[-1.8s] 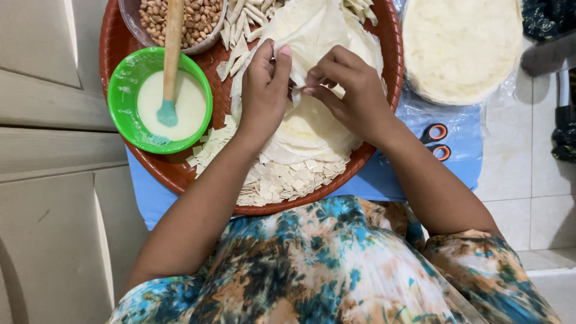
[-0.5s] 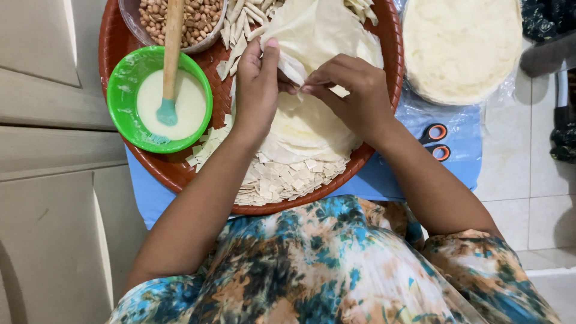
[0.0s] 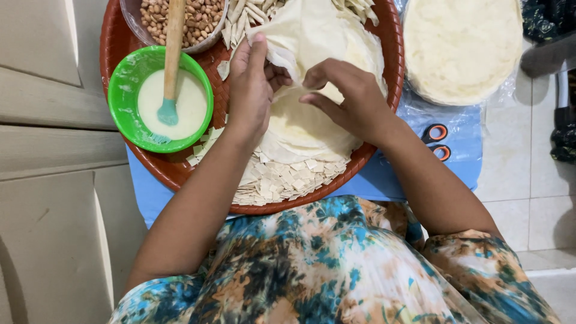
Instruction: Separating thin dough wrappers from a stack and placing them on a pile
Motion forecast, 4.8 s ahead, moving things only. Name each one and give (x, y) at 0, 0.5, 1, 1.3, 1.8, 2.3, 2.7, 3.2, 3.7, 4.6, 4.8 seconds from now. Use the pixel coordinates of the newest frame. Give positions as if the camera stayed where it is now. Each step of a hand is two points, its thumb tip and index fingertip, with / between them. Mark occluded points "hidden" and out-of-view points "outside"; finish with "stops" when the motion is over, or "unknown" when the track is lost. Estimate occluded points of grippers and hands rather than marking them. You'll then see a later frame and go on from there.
thin translucent dough wrapper: (304, 36) (311, 35) (300, 35) (298, 38) (299, 45) (302, 43) (298, 43) (305, 46) (308, 42) (316, 45) (322, 43)
left hand: (263, 39)/(274, 44) (298, 53)/(300, 69) (275, 42)/(282, 53) (270, 39)/(276, 47) (256, 39)/(258, 33) (307, 62)/(302, 71) (270, 44)/(271, 57) (273, 46)/(276, 61) (302, 63)/(294, 82) (306, 69)/(294, 84) (288, 56)/(282, 67)
right hand: (300, 99)/(308, 86) (317, 77)/(315, 84) (305, 89)/(311, 92) (297, 98)/(307, 81) (302, 97)/(315, 95) (304, 90)/(311, 82) (315, 86)/(312, 90) (300, 93)/(312, 65) (318, 67)/(316, 78) (321, 76)/(315, 83) (326, 72)/(319, 80)

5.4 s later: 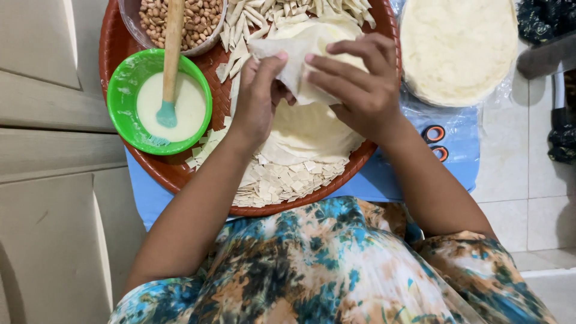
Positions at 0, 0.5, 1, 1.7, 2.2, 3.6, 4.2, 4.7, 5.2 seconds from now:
left hand: (281, 58)/(278, 62) (294, 61)/(288, 69) (299, 61)/(288, 70) (312, 69)/(310, 90) (305, 68)/(307, 81) (299, 64)/(284, 71) (306, 69)/(288, 78) (301, 72)/(294, 84) (294, 64)/(286, 77)
right hand: (312, 78)/(310, 72) (327, 74)/(318, 79) (317, 81)/(317, 82) (330, 68)/(326, 72) (353, 59)/(335, 68) (338, 73)/(335, 77) (317, 86)/(316, 84) (318, 77)/(315, 80) (327, 73)/(324, 78)

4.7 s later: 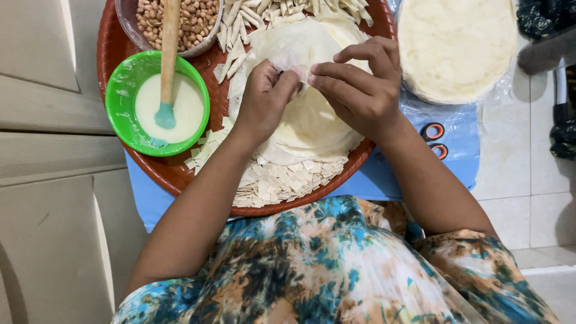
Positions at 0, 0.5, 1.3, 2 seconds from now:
left hand: (299, 71)/(291, 84) (290, 64)/(283, 77) (284, 53)/(283, 65) (316, 72)/(296, 90)
right hand: (314, 77)/(312, 79) (323, 72)/(320, 77) (332, 59)/(334, 70) (317, 73)/(320, 79)

